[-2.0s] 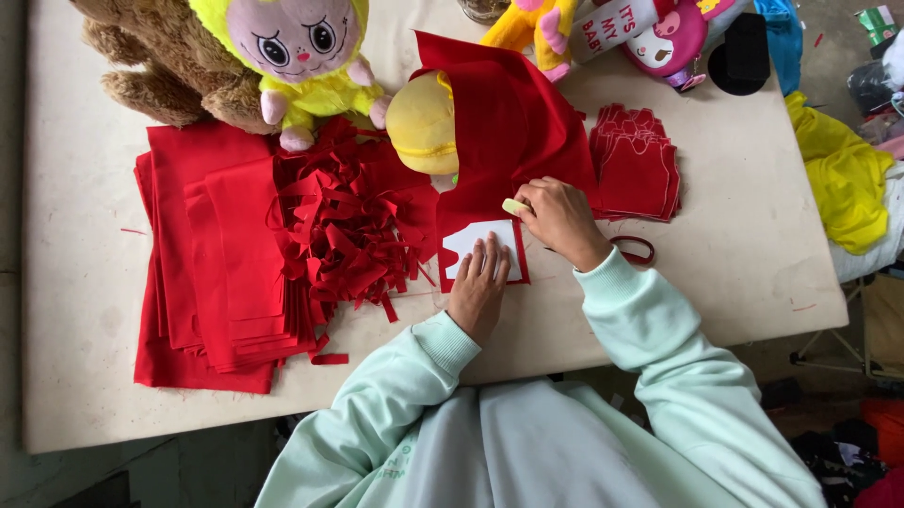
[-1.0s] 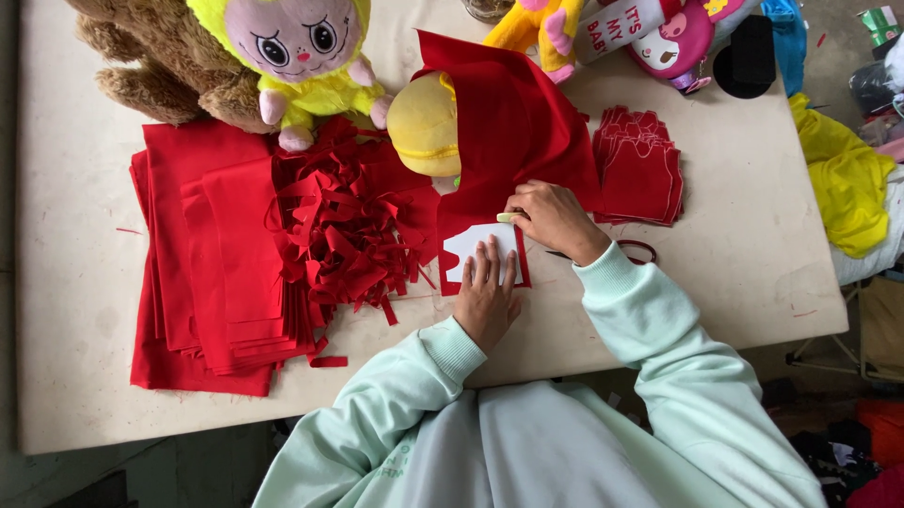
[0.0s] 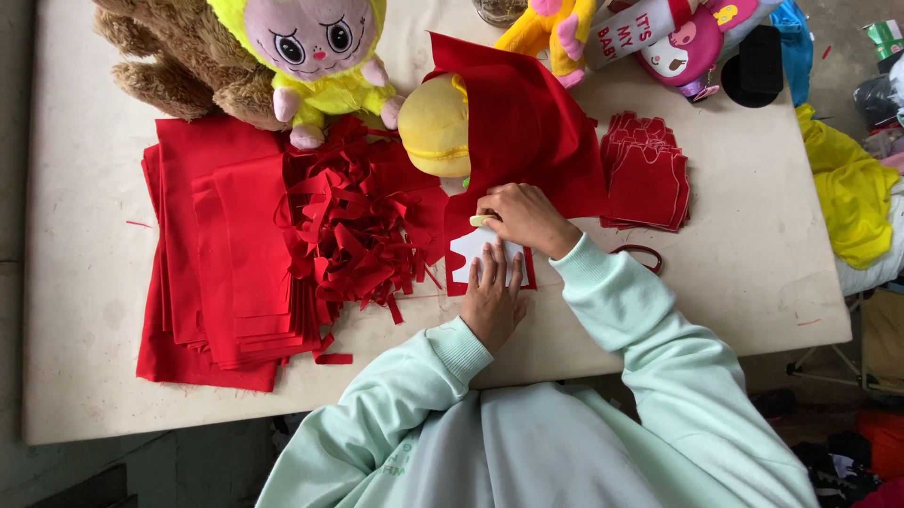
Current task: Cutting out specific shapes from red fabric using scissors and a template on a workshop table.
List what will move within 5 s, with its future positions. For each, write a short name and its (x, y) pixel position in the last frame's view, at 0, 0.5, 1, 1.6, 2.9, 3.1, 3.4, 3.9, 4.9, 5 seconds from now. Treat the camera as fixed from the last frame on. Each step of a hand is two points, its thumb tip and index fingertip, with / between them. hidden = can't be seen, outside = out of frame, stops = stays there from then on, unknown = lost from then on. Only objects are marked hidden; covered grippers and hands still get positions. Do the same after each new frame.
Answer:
pale yellow tailor's chalk: (482, 220) (483, 217) (479, 223) (467, 229) (451, 241) (451, 241) (450, 241) (450, 244) (455, 222) (457, 228)
right hand: (485, 223)/(485, 218) (491, 218)/(489, 215) (485, 219)/(485, 218) (474, 227)/(475, 225) (453, 229)/(455, 239) (452, 230)/(453, 239) (451, 229)/(452, 239) (451, 231)/(453, 241) (456, 222)/(448, 211) (459, 231)/(451, 221)

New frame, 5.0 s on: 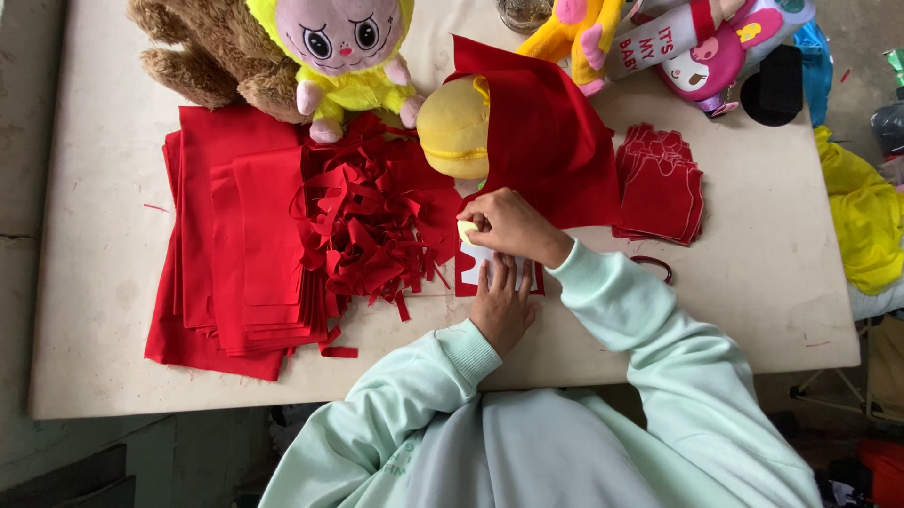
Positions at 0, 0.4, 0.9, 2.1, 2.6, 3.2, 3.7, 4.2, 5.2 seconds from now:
pale yellow tailor's chalk: (468, 230) (466, 242) (463, 240) (463, 247) (469, 251) (473, 253) (475, 260) (466, 265) (461, 273)
white paper template: (497, 261) (497, 266) (493, 271) (483, 273) stops
right hand: (469, 233)/(462, 222) (465, 240)/(460, 228) (462, 245)/(456, 236) (465, 249)/(464, 247) (471, 250)/(471, 249) (477, 241)/(478, 249) (476, 246)/(485, 259) (474, 260)/(479, 263) (464, 265)/(461, 270)

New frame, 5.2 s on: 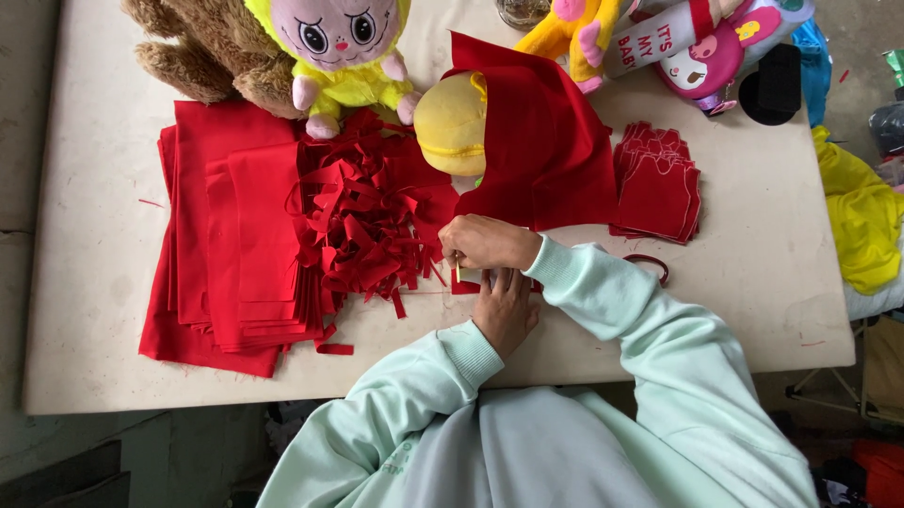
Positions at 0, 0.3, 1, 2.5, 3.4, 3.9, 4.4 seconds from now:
pale yellow tailor's chalk: (458, 270) (457, 276) (500, 231) (529, 285) (495, 285) (498, 276) (495, 287)
white paper template: (483, 274) (494, 261) stops
left hand: (535, 309)/(526, 272) (534, 309)/(523, 280) (512, 292)/(520, 263) (487, 259)/(515, 271) (481, 260)/(511, 262) stops
right hand: (461, 261)/(458, 266) (463, 269)/(461, 274) (505, 234)/(491, 210) (539, 290)/(536, 285) (504, 289)/(499, 286) (501, 283)/(502, 278) (497, 291)/(500, 286)

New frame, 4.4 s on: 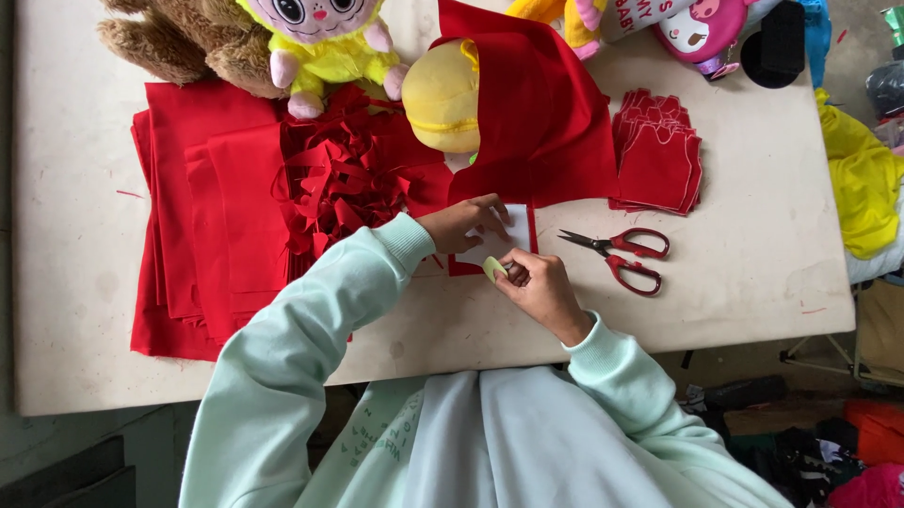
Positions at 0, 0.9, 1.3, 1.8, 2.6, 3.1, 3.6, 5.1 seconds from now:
pale yellow tailor's chalk: (494, 270) (495, 272) (488, 268) (459, 260) (553, 286) stops
white paper template: (493, 237) (494, 236) (496, 237) (497, 236) (498, 239) (458, 233) (414, 227) (410, 232)
left hand: (479, 241)/(510, 241) (481, 240)/(510, 236) (480, 241)/(510, 230) (481, 238)/(509, 226) (486, 247)/(510, 223) (481, 295)/(479, 246) (446, 273)/(427, 233) (518, 299)/(514, 266)
right hand: (497, 273)/(499, 268) (497, 275)/(499, 273) (484, 273)/(490, 273) (466, 265)/(467, 265) (563, 286)/(558, 275) (622, 259)/(628, 246) (635, 281)/(636, 242) (605, 238)/(573, 261)

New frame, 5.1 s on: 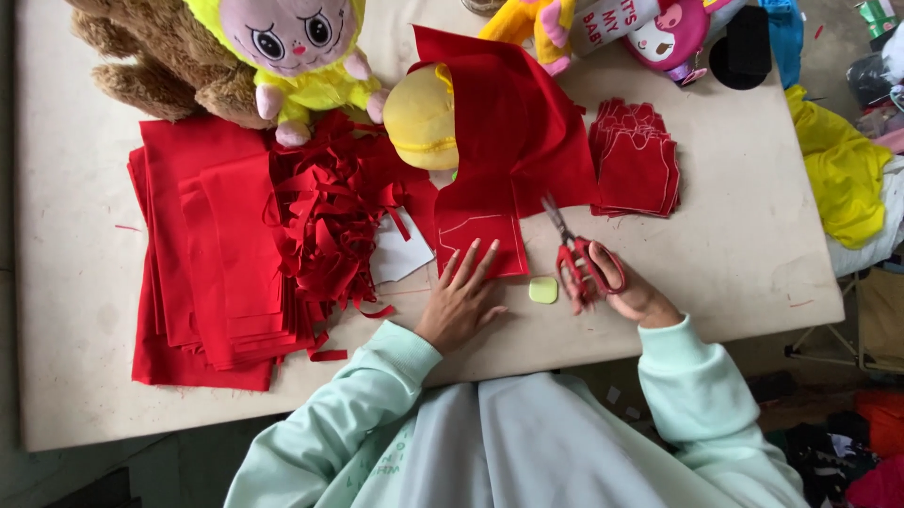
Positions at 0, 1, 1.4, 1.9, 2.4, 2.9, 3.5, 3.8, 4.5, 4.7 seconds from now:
red-handled scissors: (575, 251) (547, 286) (546, 284) (542, 275) (543, 280) (547, 276) (572, 248) (570, 245) (566, 235) (567, 227)
left hand: (508, 306)/(503, 274) (524, 311)/(509, 274) (521, 316)/(513, 281) (524, 317)/(516, 285) (522, 318)/(517, 280) (526, 325)/(518, 292) (467, 249)/(460, 214) (473, 252)/(465, 212) (472, 262)/(464, 208) (471, 261)/(462, 206)
right hand: (588, 241)/(560, 266) (555, 271)/(540, 304) (546, 266)/(535, 296) (543, 259)/(532, 290) (548, 261)/(537, 292) (546, 265)/(541, 291) (568, 241)/(569, 262) (571, 257)/(572, 258) (574, 247)/(579, 247) (573, 235)/(580, 240)

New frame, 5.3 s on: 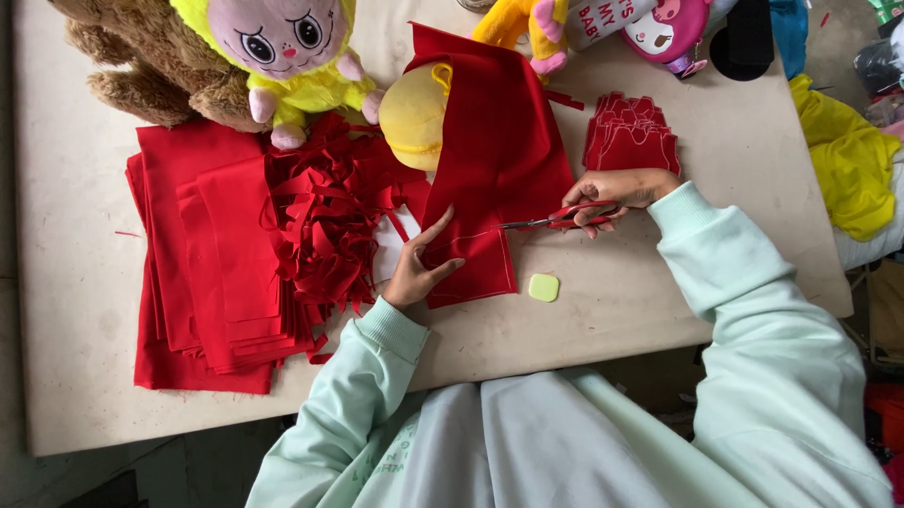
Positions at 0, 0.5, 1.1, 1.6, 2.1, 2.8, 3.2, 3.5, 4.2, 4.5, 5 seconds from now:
red-handled scissors: (561, 219) (556, 218) (553, 237) (553, 226) (554, 218) (561, 246) (570, 222) (549, 232) (535, 226) stops
left hand: (461, 260)/(452, 206) (461, 261)/(452, 206) (464, 258)/(445, 202) (464, 261)/(446, 203) (463, 260)/(446, 204) (455, 254)/(436, 198) (440, 249)/(425, 198) (438, 249)/(423, 198) (445, 254)/(432, 199) (449, 256)/(439, 200) (451, 256)/(440, 201)
right hand: (573, 226)/(571, 229) (565, 223)/(558, 227) (562, 244)/(557, 254) (559, 218)/(558, 239) (563, 214)/(560, 228) (577, 260)/(567, 262) (595, 215)/(578, 241) (562, 229)/(558, 249) (544, 229)/(545, 243) (555, 221)/(549, 238) (557, 229)/(549, 240)

